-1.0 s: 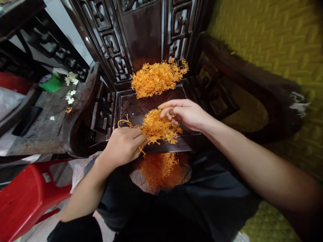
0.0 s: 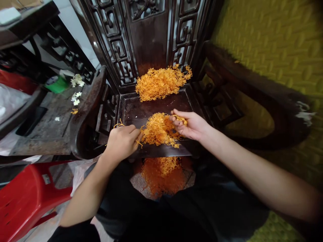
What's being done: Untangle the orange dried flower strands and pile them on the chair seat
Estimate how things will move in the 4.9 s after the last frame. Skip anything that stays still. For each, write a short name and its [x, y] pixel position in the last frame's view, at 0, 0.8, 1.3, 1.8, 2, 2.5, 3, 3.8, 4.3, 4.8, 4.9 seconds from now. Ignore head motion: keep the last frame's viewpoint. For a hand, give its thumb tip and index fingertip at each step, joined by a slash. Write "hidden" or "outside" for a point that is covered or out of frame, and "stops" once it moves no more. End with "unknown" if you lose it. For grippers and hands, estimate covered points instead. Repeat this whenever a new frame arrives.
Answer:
orange flower sprig: [131, 134] [132, 119] [127, 110] [137, 120] [144, 128] [130, 141] [162, 166] hidden hidden hidden hidden
handful of orange florets: [181, 120] [168, 131] hidden hidden hidden [190, 97] [165, 114] [165, 158] [162, 125] hidden hidden
left hand: [141, 132]/[136, 138] [125, 120]/[122, 125] [130, 114]/[126, 121] [149, 121]/[143, 123] [156, 125]/[147, 131] [134, 127]/[123, 136] [169, 198]/[180, 180] [126, 106]/[124, 107] [170, 187]/[173, 188] [163, 181]/[166, 176] [159, 181]/[163, 177]
right hand: [172, 111]/[173, 112] [162, 126]/[161, 131] [156, 129]/[167, 140] [152, 129]/[145, 123] [151, 130]/[153, 134] [181, 103]/[185, 105] [161, 116]/[167, 118] [161, 162]/[171, 160] [159, 128]/[160, 124] [160, 125]/[162, 122] [162, 124]/[162, 120]

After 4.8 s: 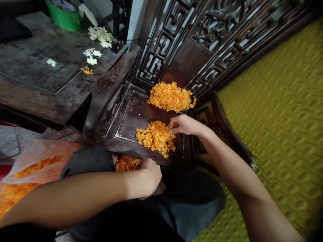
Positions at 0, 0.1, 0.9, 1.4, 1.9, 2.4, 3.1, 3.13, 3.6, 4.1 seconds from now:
orange flower sprig: hidden hidden [196, 92] outside [228, 77] [201, 107] [188, 113] [189, 114] [200, 128] [186, 135]
left hand: [153, 184]/[155, 180] [149, 183]/[152, 180] [192, 106]/[186, 87] [195, 97]/[187, 80] [237, 98]/[213, 91] [210, 124]/[196, 118] [194, 130]/[183, 122] [195, 131]/[184, 124] [202, 138]/[184, 142] [190, 144]/[172, 146]
right hand: [169, 133]/[171, 131] [171, 133]/[170, 129] [213, 69]/[210, 69] outside [228, 141]/[218, 135] [225, 122]/[216, 116] [205, 130]/[204, 119] [206, 129]/[207, 118] [220, 116]/[215, 129] [231, 111]/[222, 115]

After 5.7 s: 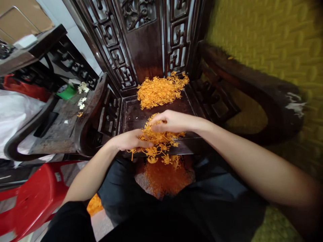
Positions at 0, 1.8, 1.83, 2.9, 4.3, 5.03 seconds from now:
orange flower sprig: [154, 143] [150, 148] [150, 148] [149, 143] [140, 130] [137, 122]
handful of orange florets: hidden [174, 96] [173, 96] [170, 111] [167, 111] [172, 108]
left hand: [155, 147]/[145, 150] [152, 147]/[143, 148] [152, 146]/[144, 148] [151, 143]/[145, 147] [141, 132]/[133, 139] [143, 125]/[134, 134]

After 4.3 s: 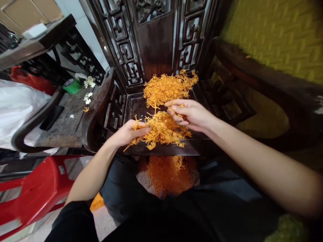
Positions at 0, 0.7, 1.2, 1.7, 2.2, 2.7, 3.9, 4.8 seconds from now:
orange flower sprig: [148, 128] [146, 120] [147, 116] [148, 115] [150, 117] [146, 114] [144, 114] [128, 104]
handful of orange florets: [179, 110] [185, 107] [192, 101] [190, 105] [187, 111] hidden hidden [183, 111]
left hand: [151, 130]/[141, 137] [153, 123]/[142, 132] [150, 122]/[139, 130] [143, 114]/[136, 122] [154, 123]/[144, 132] [151, 119]/[141, 128] [156, 122]/[148, 123] [135, 103]/[128, 108]
right hand: [170, 107]/[168, 106] [173, 103]/[170, 105] [184, 91]/[190, 96] [177, 102]/[184, 109] [172, 101]/[169, 100] [198, 76]/[199, 90] unknown

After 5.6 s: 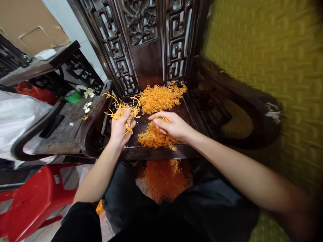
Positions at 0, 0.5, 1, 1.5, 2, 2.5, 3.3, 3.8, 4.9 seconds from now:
orange flower sprig: [124, 112] [118, 112] [142, 120] [137, 129] [149, 129] [148, 124] [146, 122] [139, 120] [137, 119]
handful of orange florets: [164, 121] [176, 108] [183, 102] [192, 96] [167, 115] [169, 120] [161, 122] [200, 93] [168, 117]
left hand: [133, 109]/[126, 115] [131, 110]/[124, 117] [149, 122]/[146, 124] [145, 127]/[142, 130] [153, 136]/[148, 136] [155, 127]/[153, 122] [153, 129]/[150, 119] [145, 121]/[141, 121] [143, 127]/[142, 113]
right hand: [153, 121]/[150, 120] [165, 106]/[169, 110] unknown

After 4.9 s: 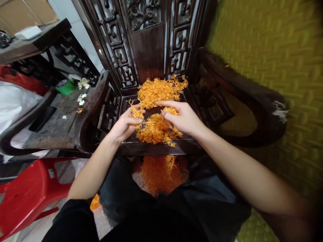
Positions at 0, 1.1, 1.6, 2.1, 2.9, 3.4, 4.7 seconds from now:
orange flower sprig: [136, 113] [121, 103] [142, 110] [156, 119] [142, 113] [146, 116] [147, 117]
handful of orange florets: [170, 112] [179, 105] [179, 106] [168, 114] [174, 120] [165, 117] [165, 117]
left hand: [142, 122]/[141, 107] [120, 102]/[121, 96] [142, 107]/[143, 107] [156, 116]/[155, 114] [151, 114]/[140, 114] [155, 120]/[144, 117] [154, 115]/[155, 117]
right hand: [161, 113]/[156, 109] [175, 105]/[172, 104] [161, 107]/[163, 110] [156, 112]/[155, 110] [157, 119]/[155, 120] [157, 117]/[157, 119] [153, 118]/[152, 116]

